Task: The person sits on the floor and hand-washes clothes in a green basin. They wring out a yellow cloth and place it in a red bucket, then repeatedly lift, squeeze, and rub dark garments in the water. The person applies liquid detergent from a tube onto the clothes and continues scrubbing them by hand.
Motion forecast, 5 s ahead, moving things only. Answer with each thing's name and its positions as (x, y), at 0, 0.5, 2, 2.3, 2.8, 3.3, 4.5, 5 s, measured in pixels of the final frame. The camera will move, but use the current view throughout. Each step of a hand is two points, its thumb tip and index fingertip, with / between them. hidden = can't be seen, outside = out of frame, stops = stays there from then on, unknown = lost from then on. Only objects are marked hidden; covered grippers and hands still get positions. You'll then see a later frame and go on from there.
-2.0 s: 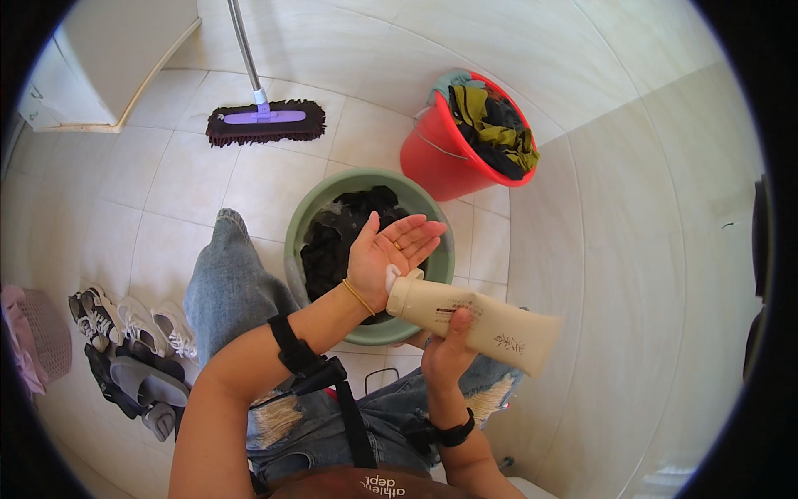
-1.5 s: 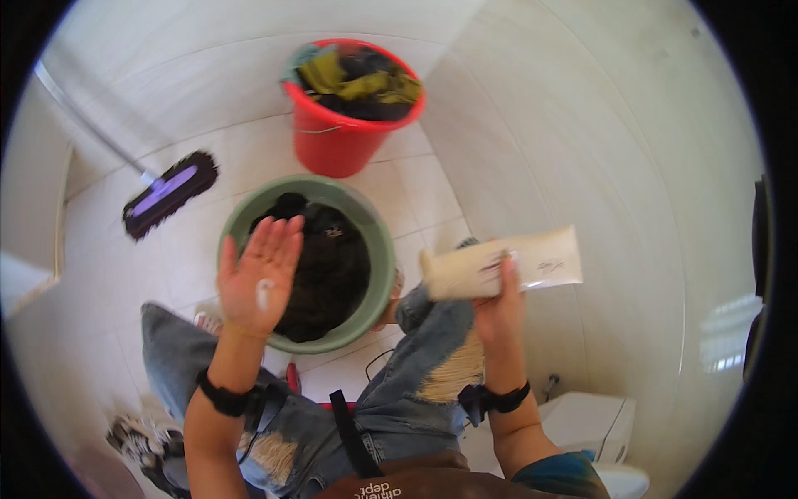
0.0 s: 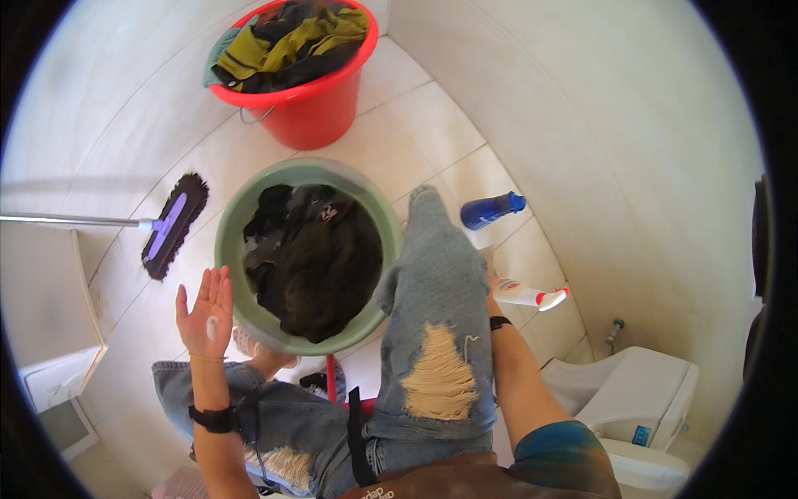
dark brown garment: (322, 282) (322, 282) (302, 242) (277, 256) (234, 317) (191, 351) (269, 309) (261, 305)
left hand: (180, 284)/(207, 269) (179, 285)/(200, 270) (289, 312)/(287, 292) (193, 294)/(196, 291) (156, 330)/(164, 327) (82, 388)/(86, 373) (190, 302)/(198, 306) (170, 312)/(176, 310)
right hand: (474, 262)/(479, 258) (520, 319)/(513, 286) (261, 263)/(248, 217) (270, 268)/(264, 233) (265, 310)/(251, 296) (279, 316)/(280, 303) (329, 217)/(282, 247) (299, 333)/(310, 302)

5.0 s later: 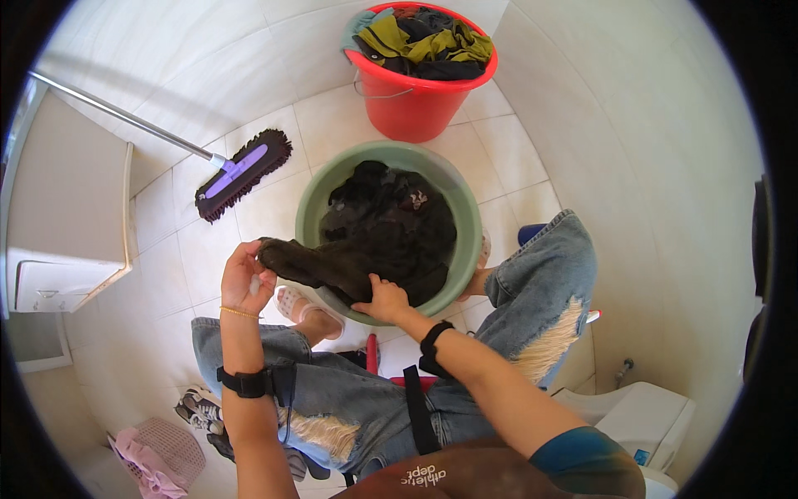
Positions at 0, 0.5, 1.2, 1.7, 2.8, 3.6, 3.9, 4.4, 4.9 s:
dark brown garment: (330, 268) (401, 262) (420, 284) (397, 278) (386, 293) (383, 266) (384, 262) (380, 270) (384, 272)
left hand: (254, 241)/(264, 241) (301, 250)/(314, 249) (413, 254)/(425, 261) (449, 275)/(428, 284) (383, 251)/(380, 261) (358, 275)/(366, 251) (345, 241)/(342, 235) (422, 267)/(419, 274) (419, 273)/(413, 278)
right hand: (362, 304)/(378, 279) (477, 246)/(448, 234) (450, 263)/(427, 261) (423, 244)/(403, 252) (392, 276)/(379, 281) (410, 270)/(402, 250) (406, 246)/(405, 240) (405, 253)/(398, 261) (402, 257)/(400, 270)

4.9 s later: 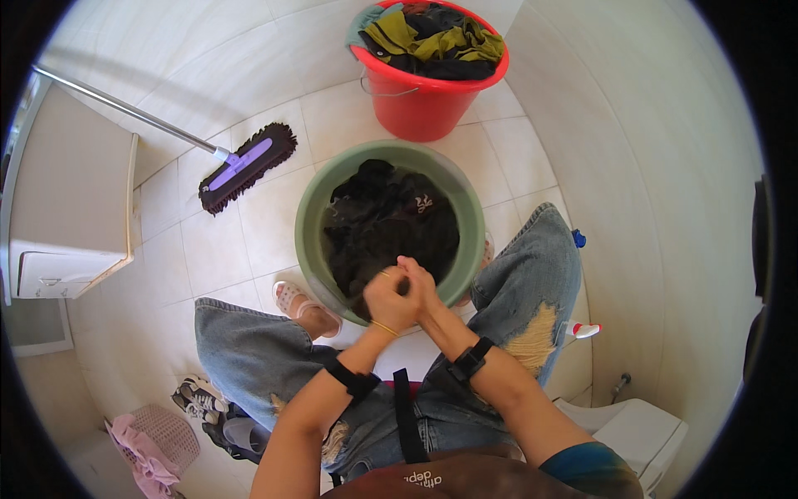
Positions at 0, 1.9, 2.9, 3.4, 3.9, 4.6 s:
dark brown garment: (380, 272) (359, 285) (403, 275) (385, 278) (390, 274) (408, 250)
left hand: (415, 275)/(409, 280) (184, 261)/(160, 250) (362, 301)/(370, 260) (409, 250)/(396, 259) (365, 239)/(356, 243) (338, 267)/(339, 269)
right hand: (400, 257)/(397, 270) (389, 263)/(388, 239) (492, 263)/(463, 234) (407, 268)/(390, 271) (408, 254)/(400, 256) (450, 236)/(439, 227)

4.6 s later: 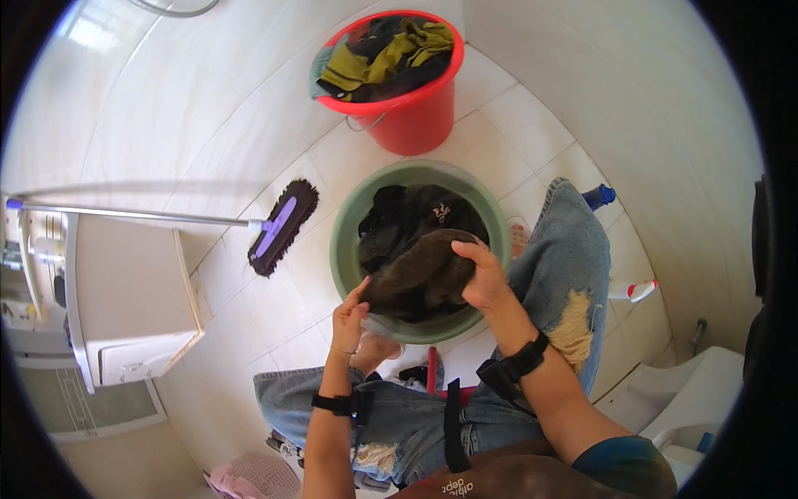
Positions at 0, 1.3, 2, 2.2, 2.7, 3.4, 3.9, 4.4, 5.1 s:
dark brown garment: (421, 272) (375, 295) (421, 288) (420, 283) (414, 269) (407, 260) (413, 278) (429, 279) (418, 276)
left hand: (369, 301)/(371, 303) (343, 302)/(334, 275) (415, 252)/(417, 271) (458, 279)/(452, 292) (386, 238)/(386, 241) (420, 266)/(418, 241) (396, 257)/(394, 262) (425, 268)/(404, 252) (419, 274)/(409, 266)
right hand: (450, 250)/(436, 244) (395, 318)/(389, 282) (431, 273)/(420, 277) (434, 262)/(430, 274) (429, 238)/(437, 222) (425, 234)/(430, 239) (404, 267)/(403, 268) (432, 267)/(436, 258) (415, 260)/(408, 264)

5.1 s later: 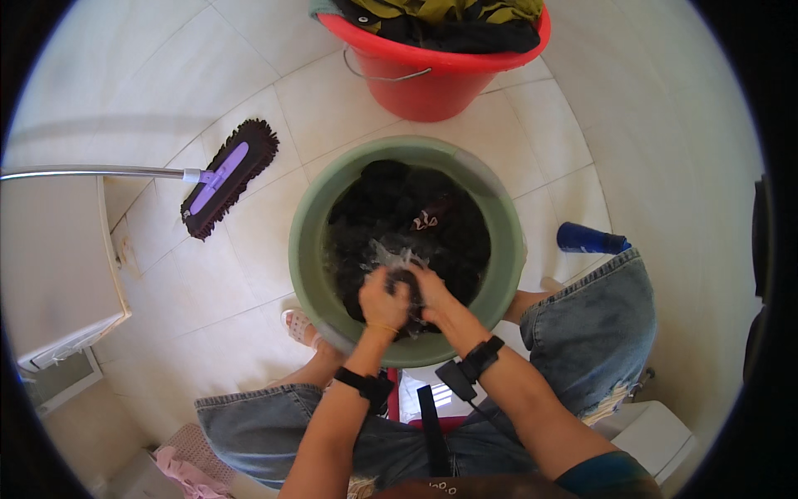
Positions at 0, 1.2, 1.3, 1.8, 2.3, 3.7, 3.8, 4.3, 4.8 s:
dark brown garment: (401, 287) (404, 305) (399, 304) (403, 288) (403, 327) (382, 280) (383, 280) (418, 324) (416, 307)
left hand: (402, 283)/(389, 269) (394, 273)/(390, 274) (371, 264)/(369, 269) (343, 294)/(331, 275) (433, 325)/(424, 286) (331, 296)/(345, 293) (335, 300)/(351, 297) (294, 325)/(328, 304) (378, 281)/(398, 270)
right hand: (403, 268)/(390, 269) (406, 283)/(397, 283) (399, 292)/(391, 286) (485, 259)/(501, 211) (413, 300)/(412, 279) (447, 277)/(457, 249) (440, 285)/(454, 262) (494, 276)/(496, 239) (414, 307)/(413, 288)

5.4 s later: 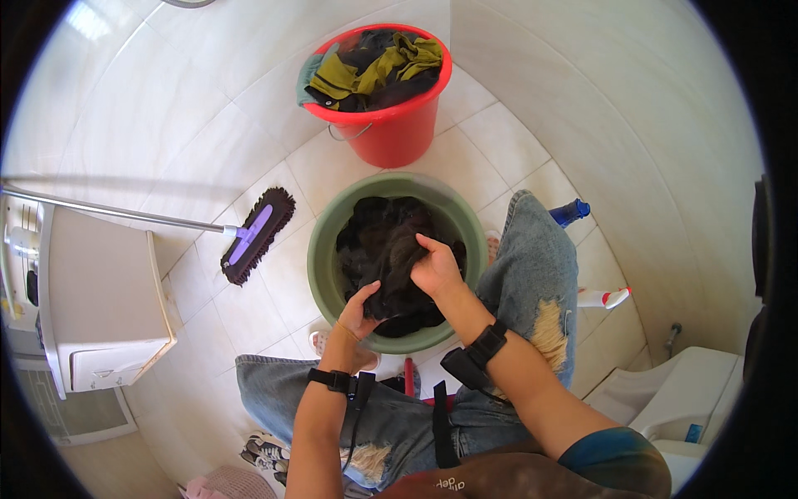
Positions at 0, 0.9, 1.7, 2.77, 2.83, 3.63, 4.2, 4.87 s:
cream detergent tube: hidden hidden hidden hidden hidden hidden (545, 271) (628, 219)
dark brown garment: (397, 274) (387, 292) (310, 323) (375, 310) (377, 309) (392, 276) (386, 276) (410, 271)
left hand: (369, 280)/(388, 277) (361, 279)/(362, 283) (248, 328)/(263, 327) (350, 295)/(357, 292) (348, 296)/(354, 292) (333, 279)/(333, 263) (340, 266)/(359, 262) (384, 266)/(392, 261)
right hand: (419, 234)/(405, 230) (380, 285)/(379, 278) (375, 288)/(374, 258) (381, 290)/(368, 290) (382, 288)/(371, 283) (578, 185)/(564, 171) (563, 272)/(561, 282) (648, 256)/(644, 241)

